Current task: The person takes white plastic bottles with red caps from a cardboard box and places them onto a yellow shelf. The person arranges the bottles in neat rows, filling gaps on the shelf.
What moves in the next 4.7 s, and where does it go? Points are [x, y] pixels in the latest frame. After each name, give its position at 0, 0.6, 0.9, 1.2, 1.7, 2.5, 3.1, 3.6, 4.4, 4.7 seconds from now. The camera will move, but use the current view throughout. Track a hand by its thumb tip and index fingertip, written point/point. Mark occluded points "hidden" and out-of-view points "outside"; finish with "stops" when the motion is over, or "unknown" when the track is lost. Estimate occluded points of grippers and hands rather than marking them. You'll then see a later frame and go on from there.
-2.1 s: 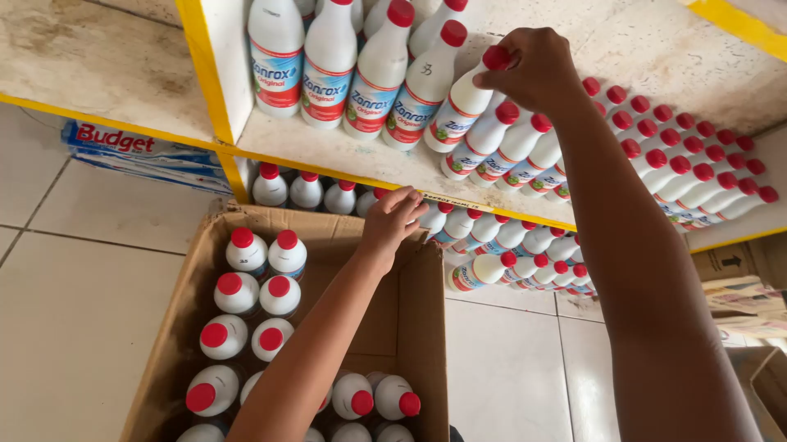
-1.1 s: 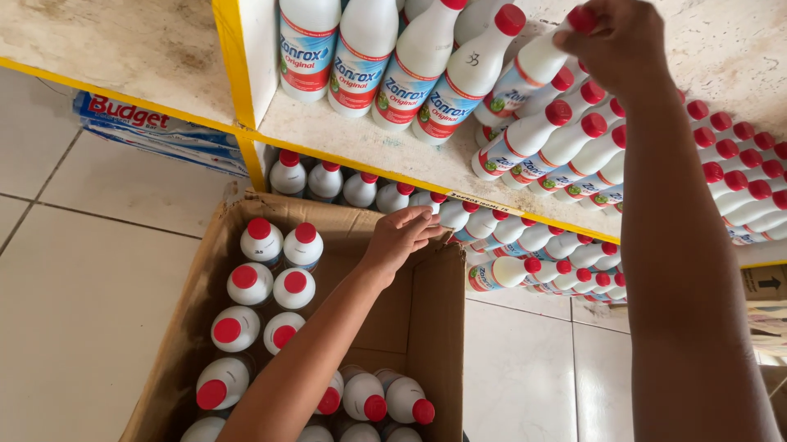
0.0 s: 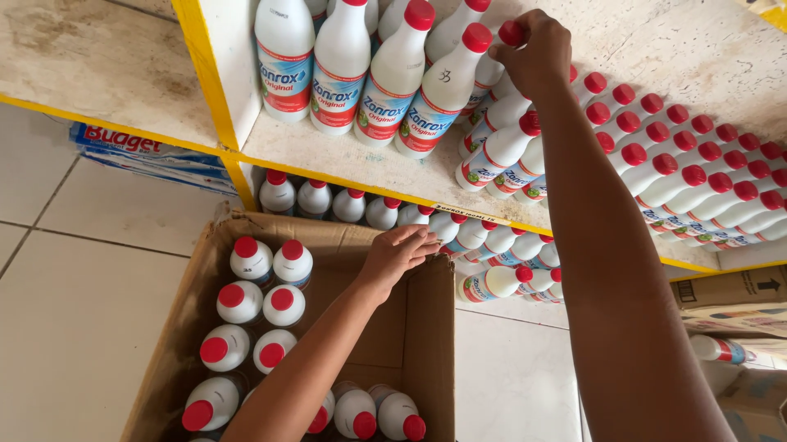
small white bottle with red cap: [487, 74] [480, 86] [481, 74] [480, 83] [477, 85] [466, 76] stops
small white bottle with red cap: hidden hidden hidden hidden hidden hidden [541, 278] [547, 291] [484, 258] [464, 178]
left hand: [422, 232]/[429, 229] [473, 172]/[469, 147] [496, 125]/[478, 104] [487, 133]/[474, 111] [482, 137]/[473, 119] [482, 271]/[478, 266] [478, 294]/[474, 291] [476, 296]/[470, 285] [476, 299]/[469, 263] [452, 211]/[433, 178]
right hand: [494, 52]/[517, 27] [491, 68]/[509, 40] [499, 57]/[508, 32] [499, 55]/[507, 42] [495, 63]/[504, 52] [517, 286]/[510, 271] [553, 275]/[582, 264] [565, 289]/[579, 279] [515, 253]/[524, 219] [485, 173]/[505, 138]

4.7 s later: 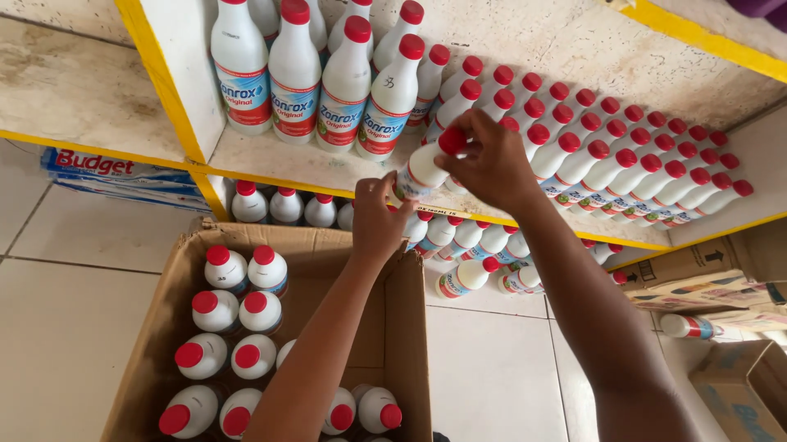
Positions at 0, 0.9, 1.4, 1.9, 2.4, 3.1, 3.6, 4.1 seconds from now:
small white bottle with red cap: [425, 169] [422, 108] [418, 98] [441, 99] stops
small white bottle with red cap: [519, 279] [519, 279] [519, 279] [519, 279] [519, 279] [522, 294] [521, 297] [449, 196]
left hand: [417, 201]/[396, 171] [429, 173]/[409, 142] [438, 164]/[412, 134] [441, 182]/[427, 164] [536, 301]/[529, 292] [530, 305]/[523, 290] [536, 321]/[524, 300] [449, 226]/[438, 204]
right hand: [438, 160]/[453, 127] [428, 92]/[445, 66] [420, 79]/[435, 58] [469, 127]/[486, 89] [551, 288]/[556, 284] [554, 285]/[565, 282] [565, 273]/[568, 267] [474, 176]/[487, 165]

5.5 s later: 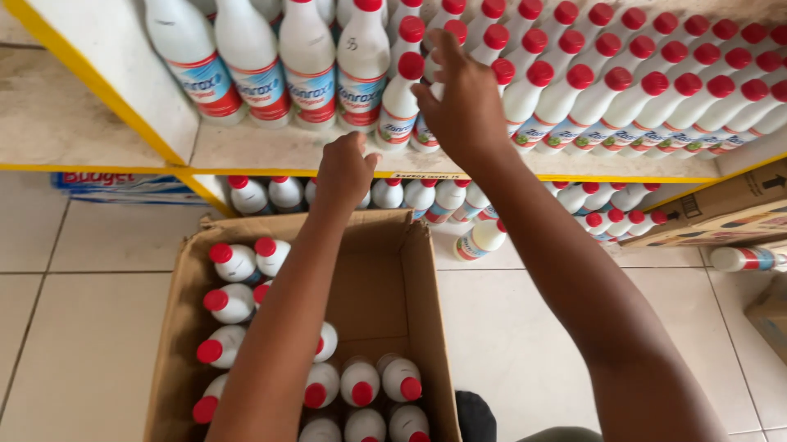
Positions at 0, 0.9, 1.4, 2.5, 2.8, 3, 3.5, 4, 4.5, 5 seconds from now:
large white bottle with red cap: [325, 340] [311, 336] [319, 310] [326, 255] [286, 195] [222, 132] [180, 78] [189, 82] [192, 92] [192, 92]
left hand: [376, 155]/[363, 139] [306, 359]/[315, 322] [330, 305]/[318, 288] [337, 312]/[315, 253] [291, 247]/[255, 201] [251, 195]/[208, 165] [227, 177]/[189, 142] [230, 180]/[196, 143] [272, 305]/[258, 295] [274, 346]/[275, 326]
right hand: [412, 93]/[432, 39] [345, 346]/[331, 306] [324, 334]/[322, 286] [332, 302]/[334, 253] [292, 245]/[301, 199] [235, 188]/[250, 134] [201, 149]/[218, 98] [220, 150]/[240, 96] [356, 295]/[344, 283] [343, 337]/[333, 322]

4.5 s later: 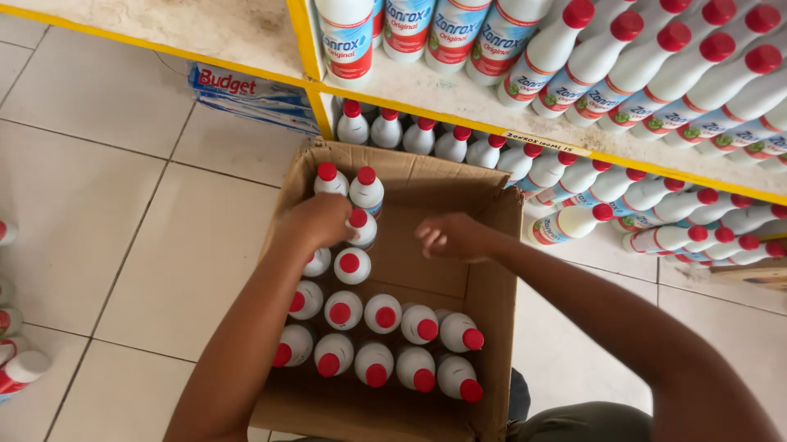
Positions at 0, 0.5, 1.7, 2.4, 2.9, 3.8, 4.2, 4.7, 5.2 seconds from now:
large white bottle with red cap: [352, 265] [367, 266] [435, 131] [404, 20] [411, 20] stops
large white bottle with red cap: [360, 227] [360, 227] [360, 227] [360, 227] [360, 227] [369, 233] [412, 211] [465, 73] [459, 41]
left hand: [359, 236]/[347, 225] [349, 275]/[353, 258] [423, 188]/[404, 158] [390, 83]/[375, 88] [340, 209]/[334, 206] [353, 260]/[343, 240] [396, 248]/[384, 220] [439, 125]/[422, 108] [434, 126]/[422, 87]
right hand: [430, 249]/[421, 237] [404, 289]/[397, 273] [414, 183]/[426, 133] [384, 86]/[420, 33] [417, 170]/[420, 161] [366, 257]/[374, 223] [402, 245]/[406, 199] [438, 122]/[470, 76] [435, 93]/[471, 47]

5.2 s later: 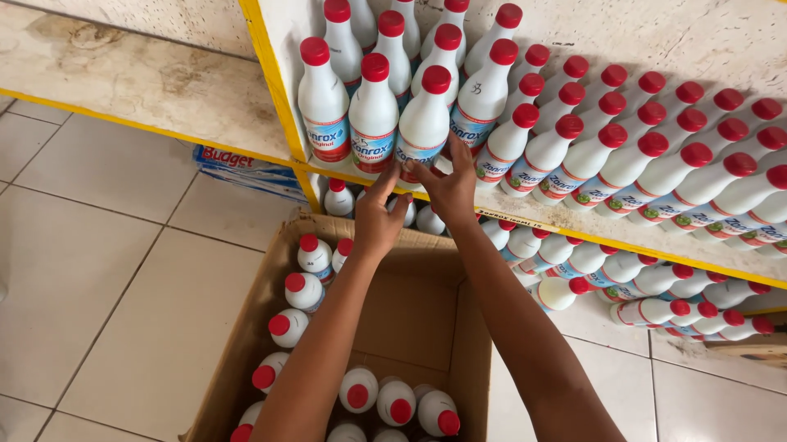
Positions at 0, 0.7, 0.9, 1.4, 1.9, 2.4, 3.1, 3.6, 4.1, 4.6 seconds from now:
large white bottle with red cap: [343, 255] [343, 255] [343, 255] [360, 251] [389, 250] [492, 154] [476, 131] [468, 145] stops
left hand: [409, 194]/[397, 160] [342, 251]/[332, 231] [352, 280]/[341, 282] [361, 278]/[352, 263] [376, 278]/[368, 280] [460, 204]/[448, 172] [463, 203]/[449, 161] [450, 205]/[442, 167] [397, 290]/[393, 270] [234, 324]/[208, 294]
right hand: [409, 165]/[441, 126] [384, 259]/[393, 244] [366, 280]/[376, 250] [356, 276]/[370, 248] [387, 287]/[398, 250] [456, 190]/[483, 163] [453, 182]/[492, 149] [459, 191]/[486, 158] [481, 296]/[480, 283] [477, 341]/[495, 304]

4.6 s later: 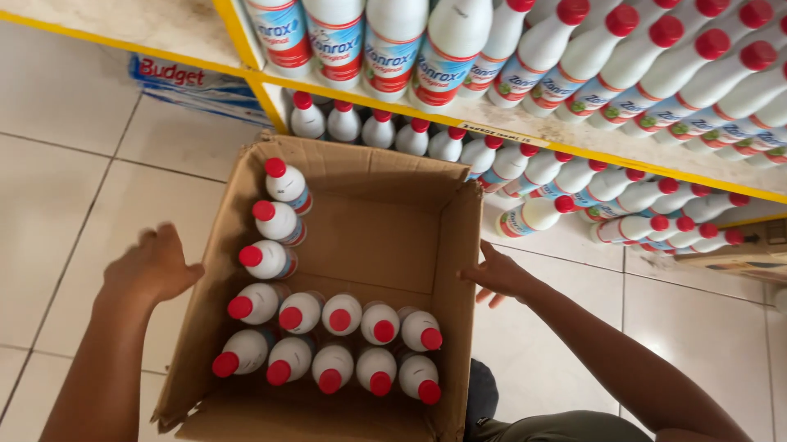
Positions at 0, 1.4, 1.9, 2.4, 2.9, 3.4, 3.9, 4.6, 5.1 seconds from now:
large white bottle with red cap: [419, 378] [419, 378] [419, 378] [419, 378] [419, 378] [300, 299] [342, 202] [319, 158] [310, 151]
open brown cardboard box: [338, 289] [177, 352] [156, 339] [199, 290] stops
left hand: [202, 268]/[169, 238] outside outside unknown
right hand: [460, 275]/[478, 238] [298, 278]/[288, 246] [236, 222]/[228, 198] [321, 271]/[317, 254] [308, 322]/[288, 281] [300, 297]/[301, 279] [348, 224]/[342, 175] [339, 168]/[331, 136] [330, 183]/[328, 156]

